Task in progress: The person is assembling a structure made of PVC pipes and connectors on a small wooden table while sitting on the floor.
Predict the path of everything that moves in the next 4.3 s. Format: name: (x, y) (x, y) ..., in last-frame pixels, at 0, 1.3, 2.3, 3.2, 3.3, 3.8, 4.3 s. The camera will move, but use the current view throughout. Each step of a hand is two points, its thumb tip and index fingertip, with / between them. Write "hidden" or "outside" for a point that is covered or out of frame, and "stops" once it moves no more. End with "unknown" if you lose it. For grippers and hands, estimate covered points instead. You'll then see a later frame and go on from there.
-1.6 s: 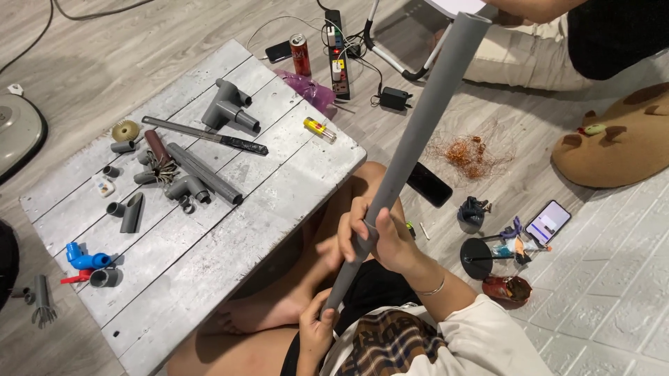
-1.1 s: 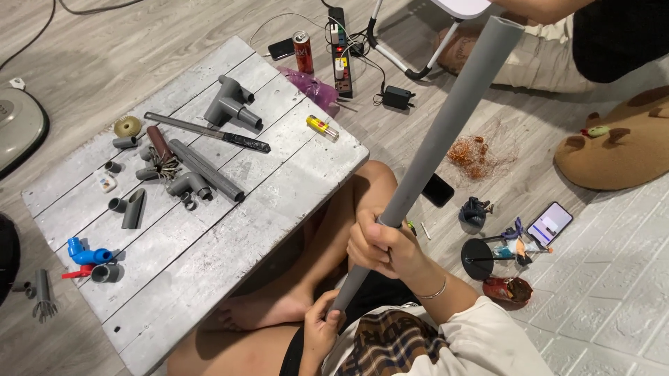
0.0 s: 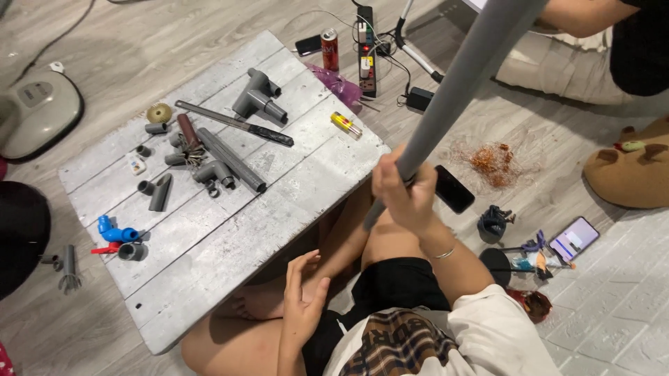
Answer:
long gray PVC pipe: (421, 144) (428, 129) (431, 121) (442, 120) (441, 120) (457, 140) (451, 150)
short gray PVC sleeve: (403, 173) (417, 156) (403, 181) (427, 148) (425, 151) (440, 164) (434, 176)
left hand: (327, 280)/(317, 253) (329, 283)/(327, 262) (224, 232)/(221, 221) (219, 234)/(220, 224) (219, 234)/(219, 223) (217, 234)/(218, 224) (210, 243)/(211, 232)
right hand: (380, 168)/(384, 173) (399, 144)/(403, 150) (386, 174)/(390, 178) (411, 144)/(405, 134) (409, 145)/(424, 115) (420, 138)/(415, 156) (408, 155)/(424, 187)

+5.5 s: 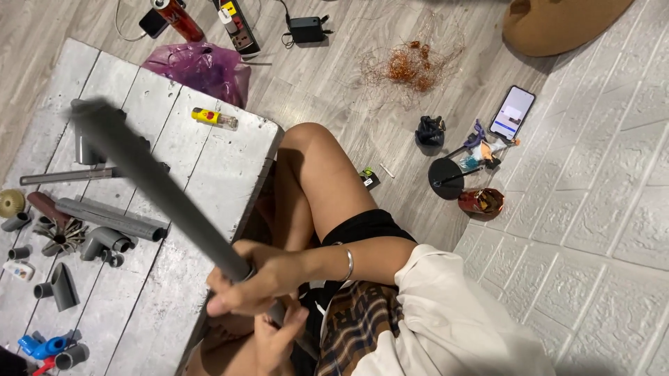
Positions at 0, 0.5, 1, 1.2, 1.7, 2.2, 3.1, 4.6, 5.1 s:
long gray PVC pipe: (204, 232) (195, 237) (195, 204) (59, 175) outside outside outside (44, 108) (97, 114)
short gray PVC sleeve: (245, 277) (237, 277) hidden hidden hidden hidden (61, 81) (59, 75) (63, 92)
left hand: (302, 316)/(290, 315) (269, 320)/(293, 309) (278, 299)/(257, 264) (251, 303)/(215, 281) (242, 311)/(222, 291) (238, 312)/(222, 292) (242, 309)/(227, 291) (199, 183)/(162, 169) (185, 184)/(157, 172)
right hand: (226, 311)/(255, 294) (215, 310)/(245, 297) (169, 284)/(134, 292) (19, 225)/(66, 239) outside outside outside outside outside

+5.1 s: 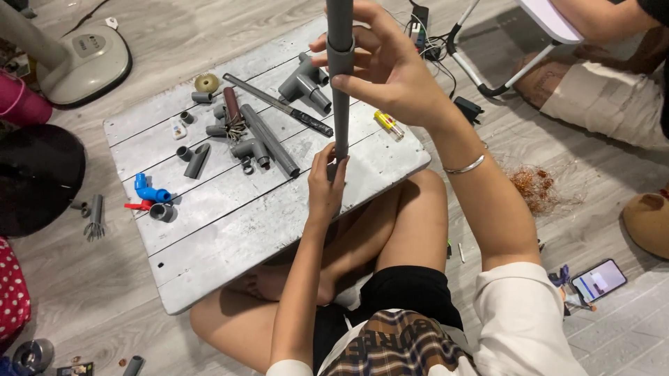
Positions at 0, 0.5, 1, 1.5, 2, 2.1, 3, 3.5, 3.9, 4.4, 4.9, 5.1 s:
short gray PVC sleeve: (341, 59) (343, 56) (346, 57) (342, 138) (342, 136) (344, 122) (354, 39) (351, 40) (350, 39) (328, 49) (331, 48) (334, 47)
right hand: (335, 89)/(335, 16) (336, 86)/(332, 32) (339, 86)/(336, 33) (340, 109)/(330, 49) (347, 142)/(339, 120) (346, 131)/(337, 108) (353, 68)/(350, 27) (349, 70)/(348, 25) (347, 70)/(346, 26) (325, 79)/(319, 32) (328, 75)/(322, 29) (330, 76)/(325, 30)

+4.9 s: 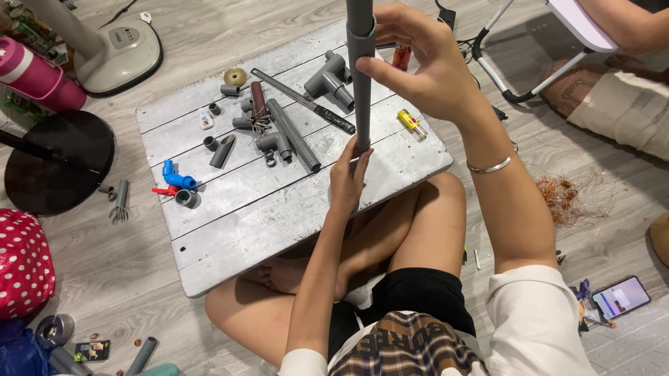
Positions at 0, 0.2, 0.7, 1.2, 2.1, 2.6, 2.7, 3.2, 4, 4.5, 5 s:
long gray PVC pipe: (362, 79) (362, 79) (362, 79) (366, 79) (381, 47) (375, 65) (375, 66) (371, 67) (371, 71) (373, 71) (378, 74)
short gray PVC sleeve: (361, 45) (363, 44) (366, 40) (371, 39) (366, 122) (382, 31) (383, 31) (377, 33) (376, 43) (378, 42) (385, 47)
right hand: (358, 71)/(357, 25) (361, 72)/(360, 25) (365, 65)/(366, 19) (375, 67)/(381, 14) (360, 132)/(352, 99) (364, 49)/(364, 8) (365, 47)/(364, 6) (363, 55)/(365, 7) (365, 63)/(365, 20) (372, 61)/(369, 17) (375, 71)/(387, 24)

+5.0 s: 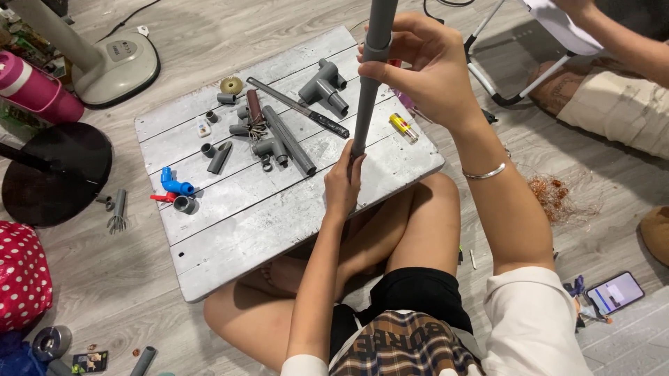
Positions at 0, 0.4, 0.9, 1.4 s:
long gray PVC pipe: (369, 81) (365, 83) (329, 74) (382, 74)
short gray PVC sleeve: (375, 55) (368, 57) (345, 133) (361, 144)
right hand: (363, 78)/(372, 34) (355, 77)/(366, 33) (393, 60)/(408, 1) (344, 162)/(344, 140)

